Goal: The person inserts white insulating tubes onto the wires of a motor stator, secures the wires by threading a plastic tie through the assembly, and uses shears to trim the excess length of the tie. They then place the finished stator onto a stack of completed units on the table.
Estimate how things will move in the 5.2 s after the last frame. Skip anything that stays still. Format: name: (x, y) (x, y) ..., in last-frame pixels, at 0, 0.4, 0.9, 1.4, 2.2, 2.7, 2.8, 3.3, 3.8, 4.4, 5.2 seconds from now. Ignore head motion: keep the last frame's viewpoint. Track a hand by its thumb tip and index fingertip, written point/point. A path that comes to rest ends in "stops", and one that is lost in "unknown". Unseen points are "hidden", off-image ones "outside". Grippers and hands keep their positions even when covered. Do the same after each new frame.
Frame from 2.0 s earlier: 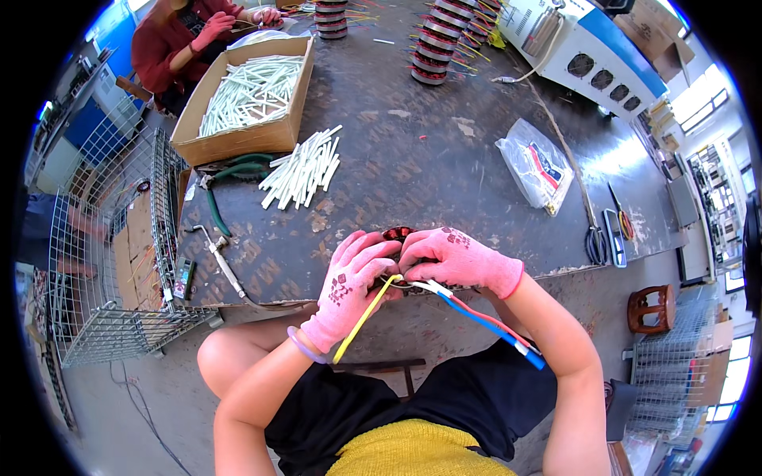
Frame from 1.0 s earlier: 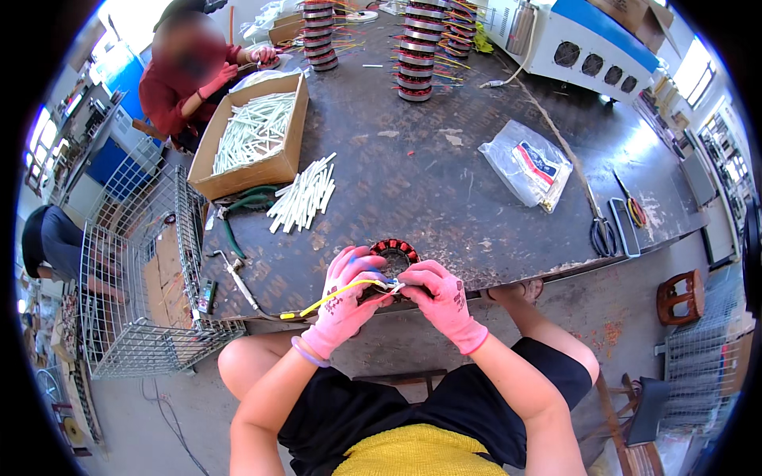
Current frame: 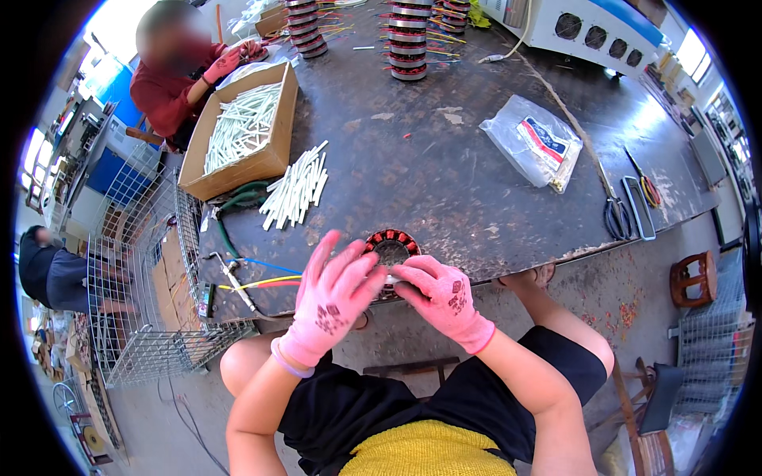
left hand: (370, 286)/(379, 271) (355, 309)/(343, 293) (345, 286)/(341, 273) (372, 272)/(372, 259) (381, 276)/(384, 260) (379, 257)/(383, 247) (380, 254)/(377, 248) (382, 266)/(380, 258) (375, 266)/(374, 254) (375, 268)/(373, 251) (333, 292)/(324, 270)
right hand: (399, 288)/(396, 271) (397, 285)/(398, 267) (371, 291)/(370, 264) (385, 281)/(387, 264) (391, 281)/(395, 267) (394, 281)/(402, 265) (393, 277)/(398, 258) (394, 280)/(407, 270) (401, 275)/(394, 257) (388, 284)/(386, 264) (409, 282)/(409, 256)

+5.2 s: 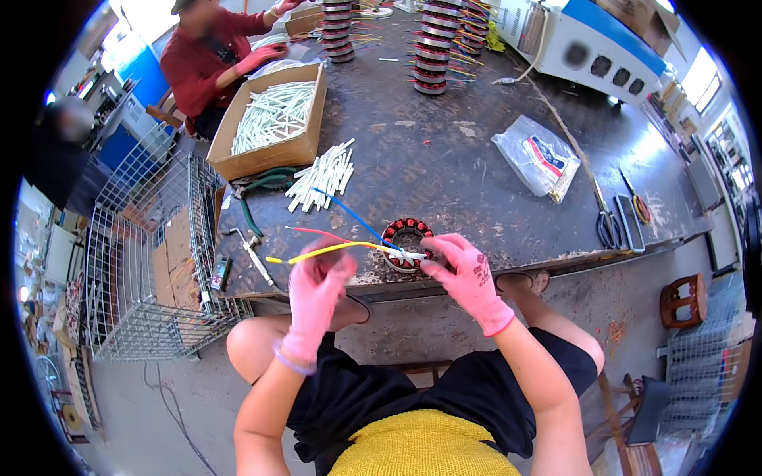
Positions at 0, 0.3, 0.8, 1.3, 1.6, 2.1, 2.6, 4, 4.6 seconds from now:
left hand: (356, 269)/(350, 249) (405, 302)/(423, 281) (390, 275)/(400, 254) (390, 275)/(400, 258) (395, 271)/(401, 257) (389, 276)/(400, 255) stops
right hand: (424, 267)/(426, 244) (416, 271)/(418, 250) (415, 272)/(415, 255) (417, 272)/(418, 259) (416, 271)/(417, 257) (408, 277)/(409, 265) (549, 204)/(557, 195) (540, 228)/(539, 222) (557, 231)/(560, 219)

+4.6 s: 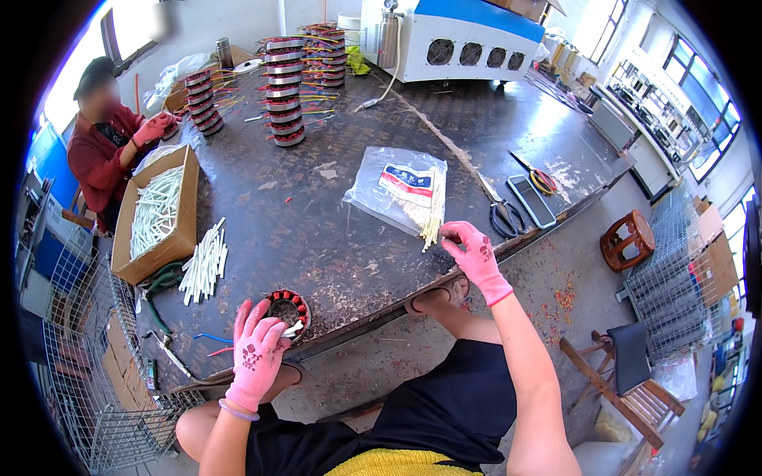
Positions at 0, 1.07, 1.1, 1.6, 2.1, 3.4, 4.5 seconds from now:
white plastic cable tie: hidden (387, 339) (374, 344) (327, 367) (321, 365) (290, 322) (300, 329)
left hand: (283, 340)/(283, 327) (289, 338)/(289, 325) (288, 339)/(288, 325) (290, 340)/(290, 325) (292, 339)/(290, 322) (291, 335)/(267, 295) (291, 336)/(296, 318)
right hand: (444, 243)/(442, 230) (420, 336)/(426, 322) (411, 344)/(417, 330) (356, 403)/(356, 393) (347, 403)/(350, 393) (311, 367)/(300, 356) (304, 336)/(303, 345)

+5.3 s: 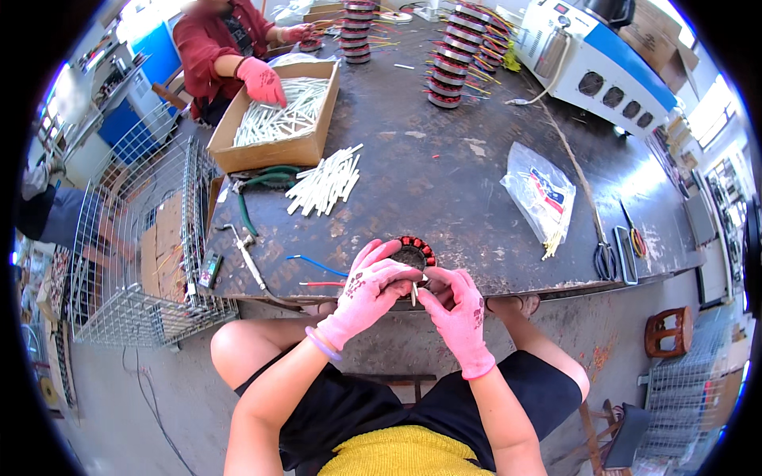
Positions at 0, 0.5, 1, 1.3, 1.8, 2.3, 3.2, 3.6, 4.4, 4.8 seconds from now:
white plastic cable tie: (414, 292) (432, 275) (423, 304) (402, 237) (398, 269) (411, 277) (446, 277) stops
white plastic cable tie: hidden hidden hidden hidden hidden hidden (443, 336) (442, 329) (437, 335) (428, 305)
left hand: (406, 287)/(415, 274) (408, 285)/(415, 275) (402, 290)/(412, 275) (405, 289)/(410, 276) (386, 295)/(401, 272) (394, 300)/(409, 281) (407, 292)/(415, 283) stops
right hand: (421, 288)/(425, 282) (439, 276)/(434, 262) (421, 303)/(418, 300) (406, 245)/(402, 246) (521, 260)/(521, 251) (540, 259)/(539, 254) (453, 377)/(446, 370) (457, 368)/(450, 360) (437, 386)/(437, 376) (428, 355)/(428, 341)

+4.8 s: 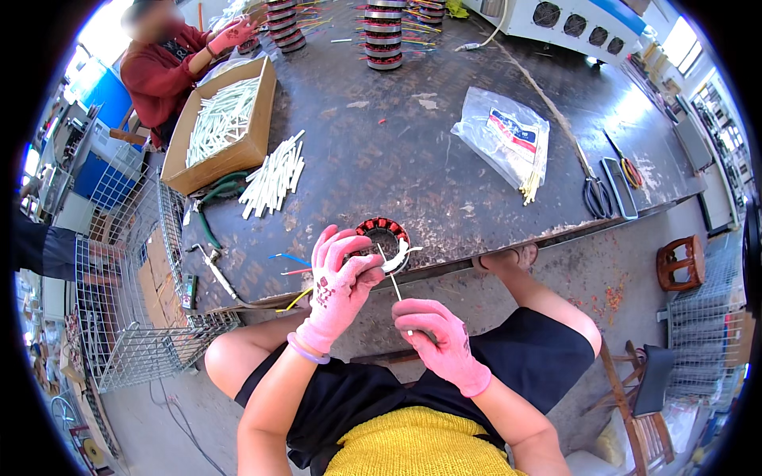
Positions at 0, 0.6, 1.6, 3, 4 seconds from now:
motor stator with red coils and colored wires: (382, 245) (382, 246) (381, 248) (401, 236) (381, 252)
white plastic cable tie: (394, 283) (393, 282) (395, 275) (389, 207) (383, 251)
left hand: (374, 273)/(377, 257) (374, 276)/(385, 254) (377, 278)/(390, 264) (406, 253)/(402, 246) (364, 285)/(375, 255)
right hand: (405, 336)/(399, 323) (398, 296)/(388, 289) (395, 278)/(387, 288) (417, 234)/(411, 229) (515, 207)/(513, 200)

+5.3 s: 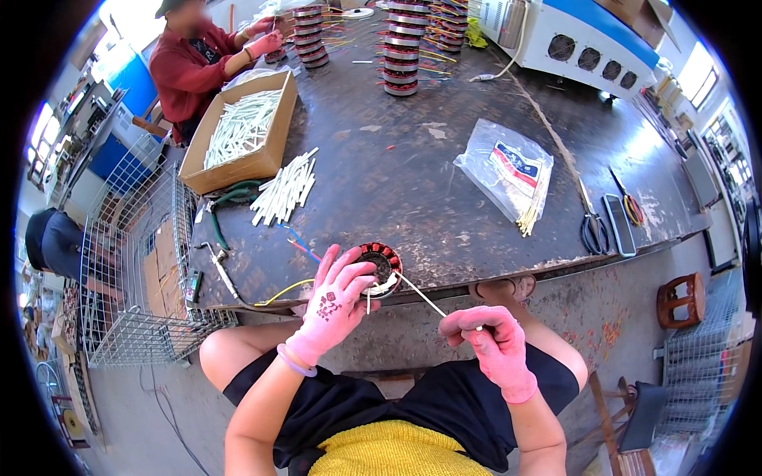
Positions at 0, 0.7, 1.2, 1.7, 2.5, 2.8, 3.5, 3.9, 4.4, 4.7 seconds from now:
white plastic cable tie: (369, 302) (358, 299) (357, 299) (360, 304) (367, 318) (367, 318) (366, 304) (364, 305) (364, 309) (374, 327)
white plastic cable tie: (427, 300) (418, 315) (398, 295) (397, 292) (395, 287) (395, 287) (400, 291) (379, 264) (408, 298) (418, 282)
left hand: (373, 306)/(376, 282) (374, 304)/(378, 280) (380, 304)/(375, 279) (382, 301)/(388, 270) (384, 304)/(397, 273) (386, 303)/(397, 273) (390, 296)/(395, 274) (392, 284)/(392, 272) (395, 297)/(395, 255) (394, 298)/(394, 276)
right hand: (467, 334)/(461, 325) (441, 356)/(435, 344) (416, 336)/(407, 320) (403, 301)/(393, 291) (407, 291)/(397, 301) (407, 290)/(398, 302) (409, 286)/(408, 284) (399, 271)/(397, 264) (398, 286)/(394, 266) (409, 288)/(406, 290)

